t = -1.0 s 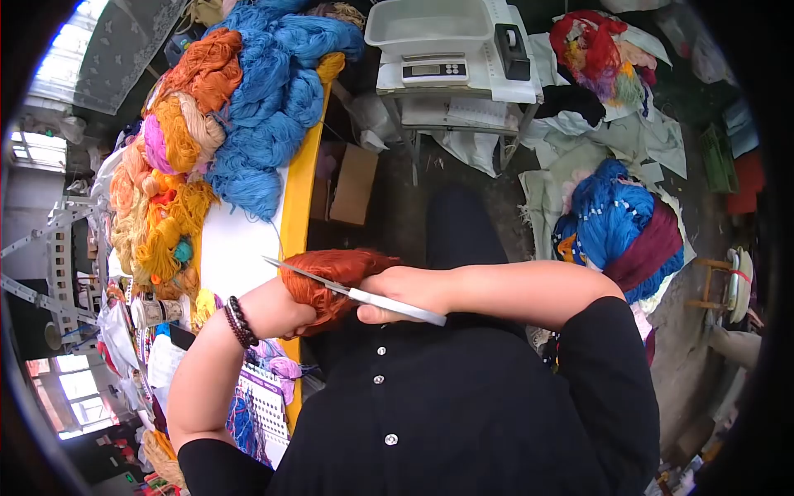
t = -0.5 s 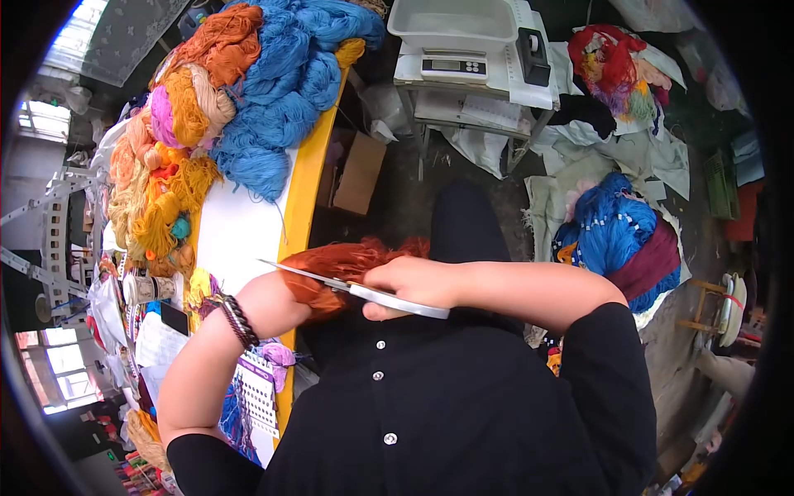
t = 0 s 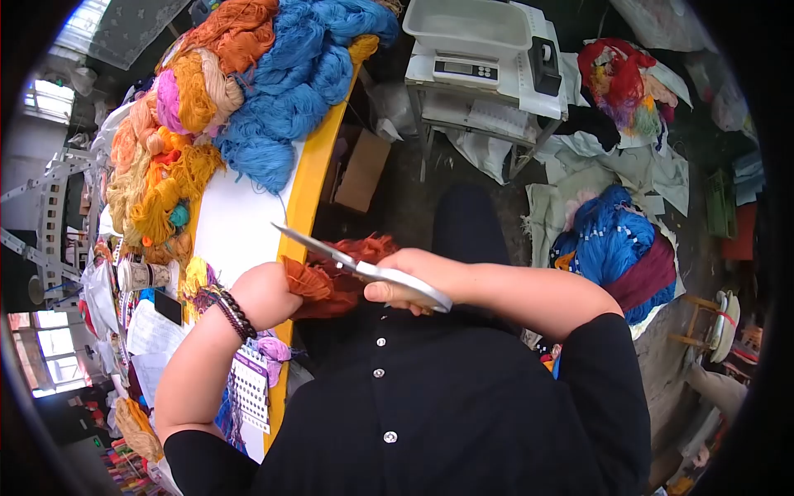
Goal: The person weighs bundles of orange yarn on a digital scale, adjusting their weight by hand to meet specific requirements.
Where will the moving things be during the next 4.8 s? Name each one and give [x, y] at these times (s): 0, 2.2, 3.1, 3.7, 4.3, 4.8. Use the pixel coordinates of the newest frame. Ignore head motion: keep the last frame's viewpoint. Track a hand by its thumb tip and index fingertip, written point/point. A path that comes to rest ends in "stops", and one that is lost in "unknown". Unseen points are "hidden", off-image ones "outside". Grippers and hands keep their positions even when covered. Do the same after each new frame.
scissors with yellow and silver handles: [360, 267] [244, 215] stops
large orange yarn bundle: [329, 280] [477, 213] [524, 209] [517, 242] [530, 240] [512, 209]
orange yarn tie with tassel: hidden hidden [404, 195] [411, 247] [415, 255] [328, 182]
left hand: [310, 293]/[320, 280] [325, 170]/[330, 169] [363, 192]/[368, 190] [421, 252]/[423, 254] [407, 238]/[408, 242] [353, 191]/[371, 189]
right hand: [361, 296]/[393, 303] [544, 256]/[505, 267] [617, 238]/[584, 222] [633, 202]/[613, 179] [634, 197]/[617, 177] [592, 176]/[574, 166]

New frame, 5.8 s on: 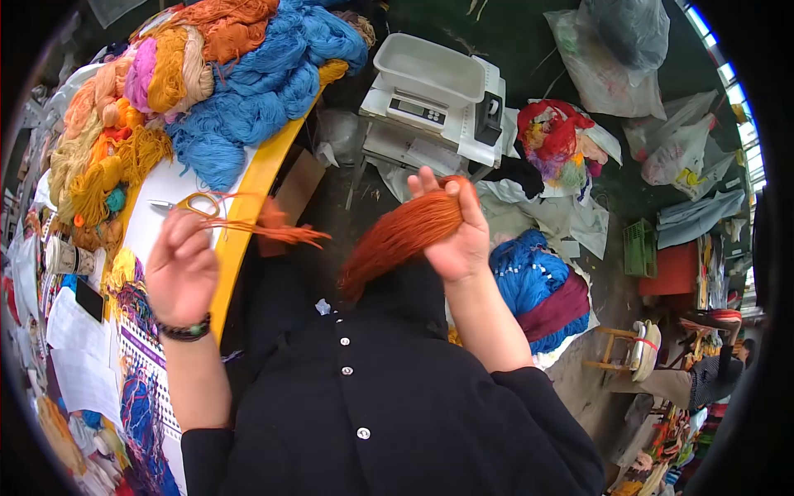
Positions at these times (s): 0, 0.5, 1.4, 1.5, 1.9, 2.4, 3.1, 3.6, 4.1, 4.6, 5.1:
large orange yarn bundle: [407, 231] [391, 233] [344, 221] [339, 219] [260, 259] [224, 298] [199, 311] [195, 317] [197, 318] stops
orange yarn tie with tassel: [270, 228] [234, 337] hidden hidden hidden hidden hidden hidden hidden hidden hidden
left hand: [173, 225]/[177, 232] [250, 353]/[249, 353] [355, 316]/[362, 258] [352, 323]/[367, 280] [270, 273]/[283, 234] [237, 309]/[241, 286] [207, 321]/[209, 303] [202, 325]/[206, 305] [205, 327]/[210, 308] [209, 324]/[211, 306] [212, 322]/[214, 307]
right hand: [465, 189]/[452, 194] [395, 207]/[380, 204] [332, 226]/[294, 216] [333, 218]/[297, 230] [323, 253]/[302, 257] [248, 310]/[242, 295] [213, 322]/[212, 308] unknown

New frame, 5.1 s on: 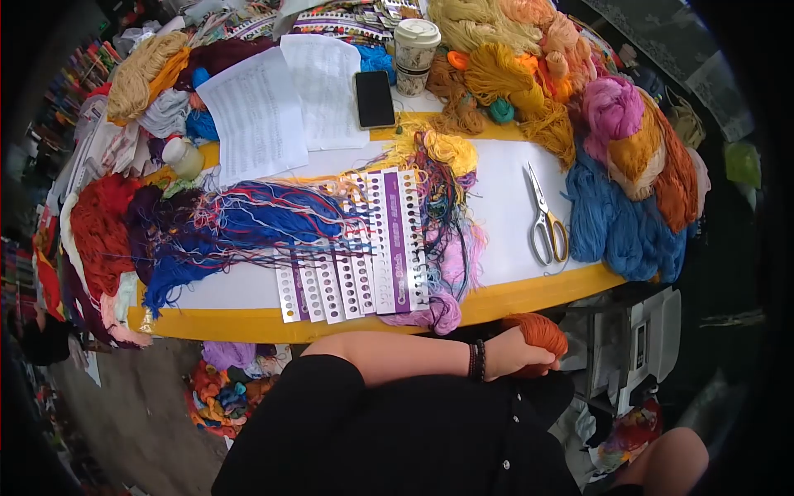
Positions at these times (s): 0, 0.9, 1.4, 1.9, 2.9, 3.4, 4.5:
large orange yarn bundle: [541, 336] [539, 336] [540, 337] [541, 336] [603, 359] [606, 370] [506, 278]
left hand: [553, 359]/[560, 351] [552, 358]/[556, 356] [552, 359]/[556, 357] [554, 359]/[561, 351] [608, 372]/[614, 365] [612, 379]/[616, 375] [508, 138]/[497, 138]

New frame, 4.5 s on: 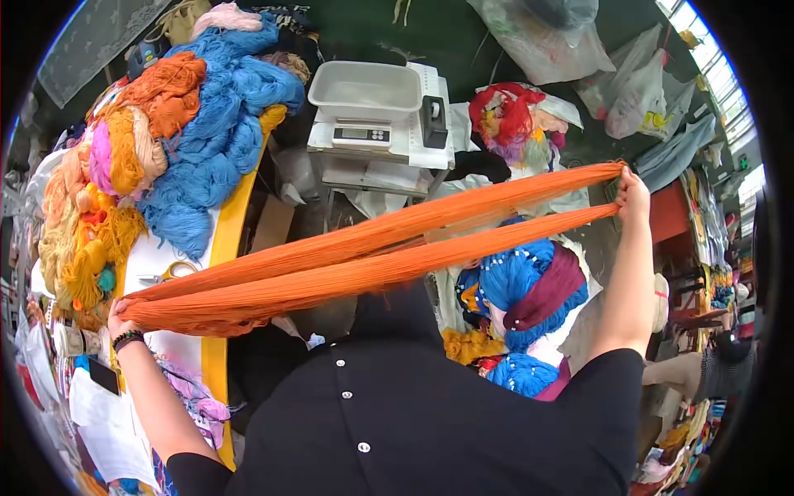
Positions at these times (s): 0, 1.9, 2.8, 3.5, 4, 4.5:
large orange yarn bundle: [236, 304] [271, 288] [269, 249] [284, 261] [276, 260] [274, 257]
medium orange yarn bunch: [521, 205] [374, 21] [364, 95] stops
left hand: [115, 297]/[114, 308] [253, 277]/[257, 280] [263, 241]/[276, 227] [284, 252]/[291, 240] stops
right hand: [623, 165]/[622, 170] outside [296, 219]/[298, 222] [298, 249]/[295, 249] [294, 244]/[291, 248] [296, 252]/[298, 254]

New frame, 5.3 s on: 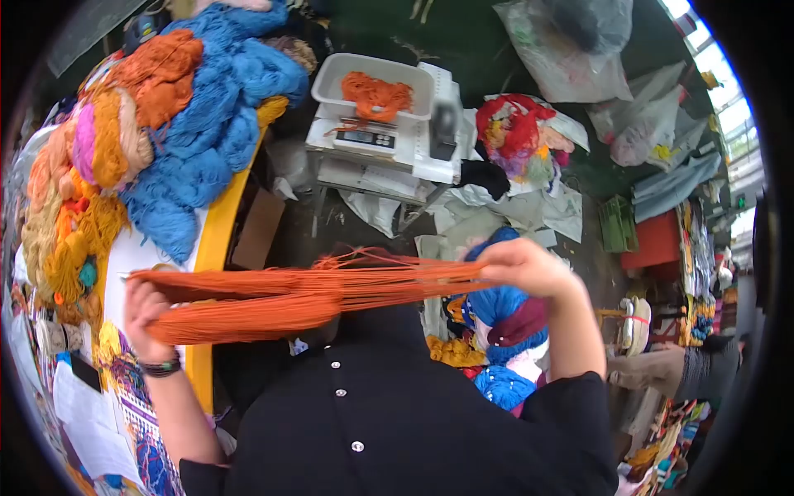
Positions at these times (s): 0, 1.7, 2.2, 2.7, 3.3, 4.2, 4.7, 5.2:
large orange yarn bundle: [230, 310] hidden [255, 278] [276, 276] [277, 272] [260, 290] [230, 296] [228, 326]
medium orange yarn bunch: [376, 95] [376, 95] [376, 95] [376, 95] [376, 95] [384, 49] [285, 246] [295, 266]
thin bunch of orange yarn strands: [409, 278] hidden [361, 76] hidden hidden hidden hidden hidden

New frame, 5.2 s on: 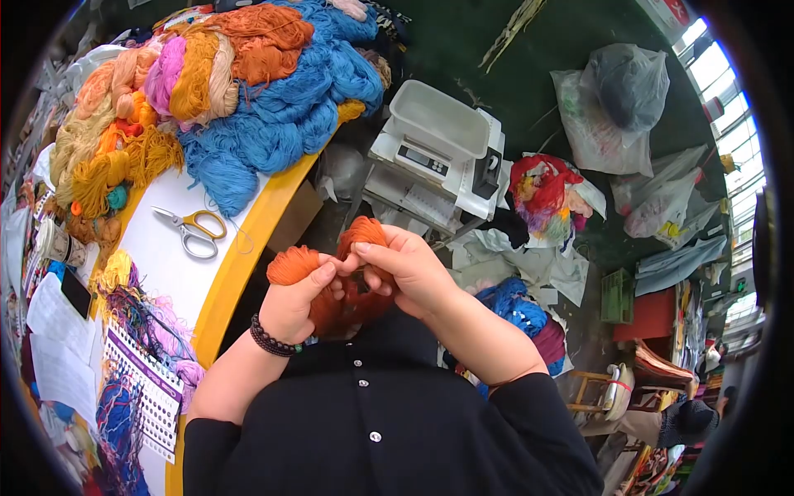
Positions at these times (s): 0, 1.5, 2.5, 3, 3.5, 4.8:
large orange yarn bundle: [299, 270] [326, 290] [349, 253] [362, 252] [361, 249] [346, 243]
small white label: hidden hidden hidden hidden [491, 196] [421, 216]
left hand: [327, 265]/[337, 262] [336, 280]/[351, 307] [337, 258]/[331, 265] [349, 252]/[344, 257] [349, 252]/[344, 256] [357, 246]/[352, 249]
right hand: [364, 242]/[359, 247] [373, 322]/[368, 304] [475, 208]/[476, 200] [479, 204]/[478, 201] [487, 202]/[491, 196] [433, 217]/[433, 215]

